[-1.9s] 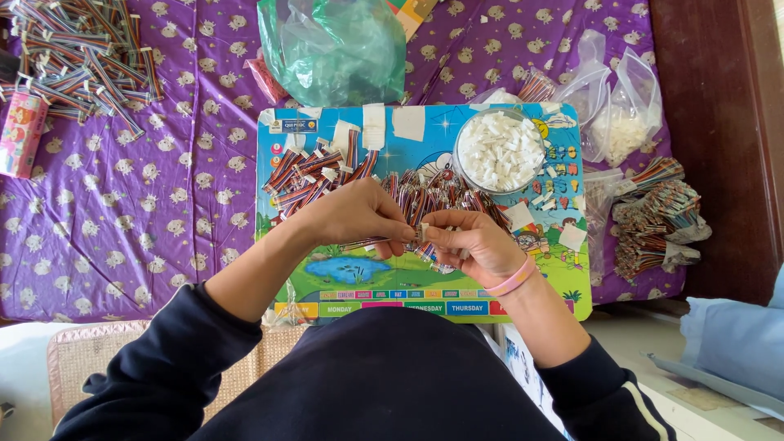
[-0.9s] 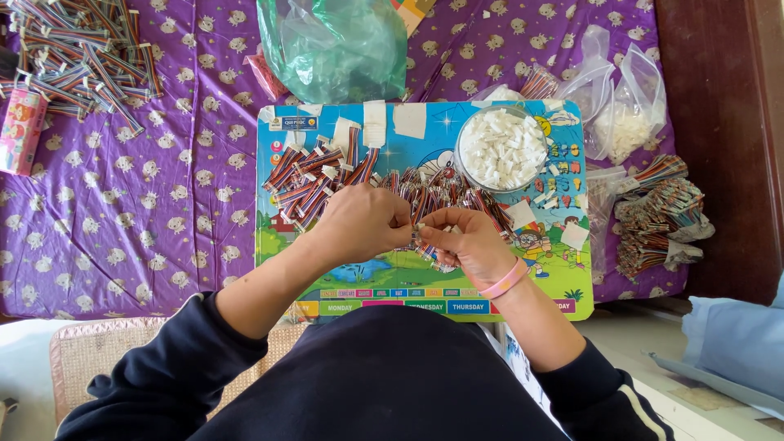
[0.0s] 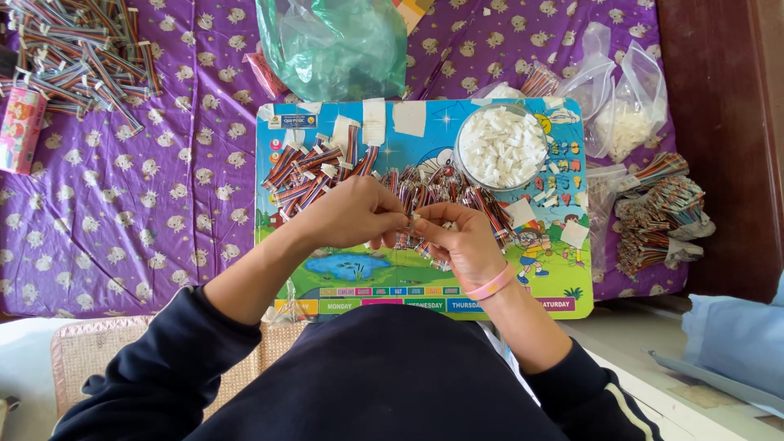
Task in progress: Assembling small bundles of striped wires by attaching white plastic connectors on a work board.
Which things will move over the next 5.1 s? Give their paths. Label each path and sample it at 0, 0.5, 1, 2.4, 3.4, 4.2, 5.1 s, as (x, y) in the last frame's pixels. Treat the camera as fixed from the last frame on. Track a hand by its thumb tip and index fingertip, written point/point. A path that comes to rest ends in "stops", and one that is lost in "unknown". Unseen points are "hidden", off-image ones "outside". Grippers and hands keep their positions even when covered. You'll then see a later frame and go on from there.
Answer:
striped wire bundle: hidden hidden hidden (412, 209) (420, 199) (417, 233) (395, 233)
left hand: (402, 219)/(405, 237) (397, 223)/(404, 232) (400, 219)/(394, 226) (403, 211)/(404, 217) (424, 209)/(425, 207) (444, 218)/(434, 241) (423, 214)/(429, 223)
right hand: (412, 222)/(415, 218) (406, 223)/(408, 217) (405, 217)/(408, 211) (415, 225)/(412, 239) (415, 225)/(411, 233) (430, 188)/(424, 194) (435, 204)/(423, 213)

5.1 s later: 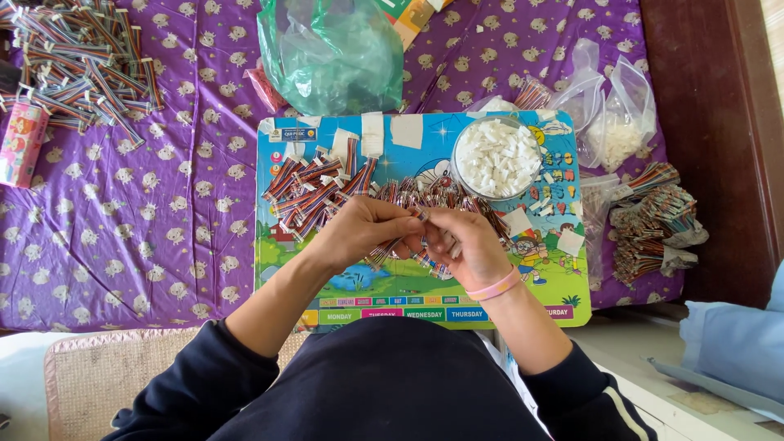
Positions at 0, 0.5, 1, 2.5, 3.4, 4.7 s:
striped wire bundle: (392, 243) (391, 227) (384, 253) (375, 249) (375, 251) (397, 239)
handful of white plastic connectors: (451, 246) (446, 236) (450, 255) (463, 259) hidden hidden
left hand: (419, 224)/(425, 232) (408, 213)/(413, 221) (416, 243)/(422, 249) (408, 247)/(411, 251) (408, 247)/(408, 249) (414, 225)/(416, 242)
right hand: (431, 214)/(419, 223) (438, 213)/(418, 205) (428, 234)/(419, 223) (430, 244)/(419, 233) (423, 244)/(416, 233) (430, 232)/(424, 228)

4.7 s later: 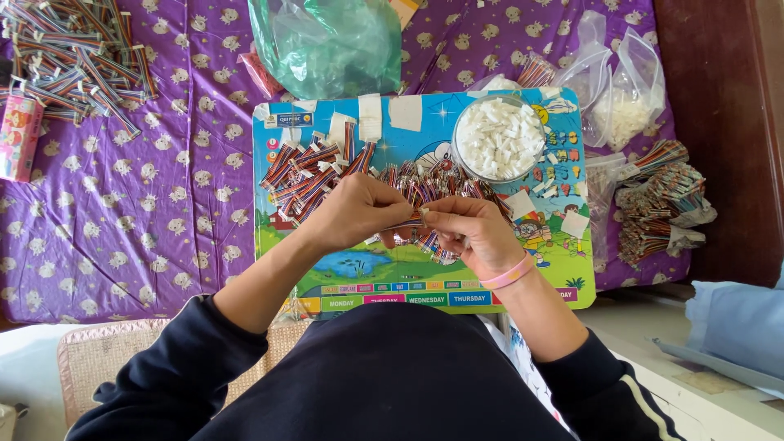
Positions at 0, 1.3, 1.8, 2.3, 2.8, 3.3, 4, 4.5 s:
striped wire bundle: (394, 225) (396, 220) (400, 221) (404, 211) (406, 210) (398, 206) (398, 212) hidden
left hand: (412, 210)/(414, 227) (405, 211)/(407, 229) (410, 213)/(408, 236) (412, 212)/(400, 212) (407, 209)/(398, 215) (413, 206)/(406, 209) (400, 221)/(391, 222) (114, 132)/(136, 114)
right hand: (428, 217)/(422, 213) (419, 212)/(419, 206) (418, 216)/(418, 210) (426, 205)/(423, 201) (424, 206)/(421, 202) (422, 211)/(419, 204) (409, 217)/(408, 210) (459, 184)/(449, 185)

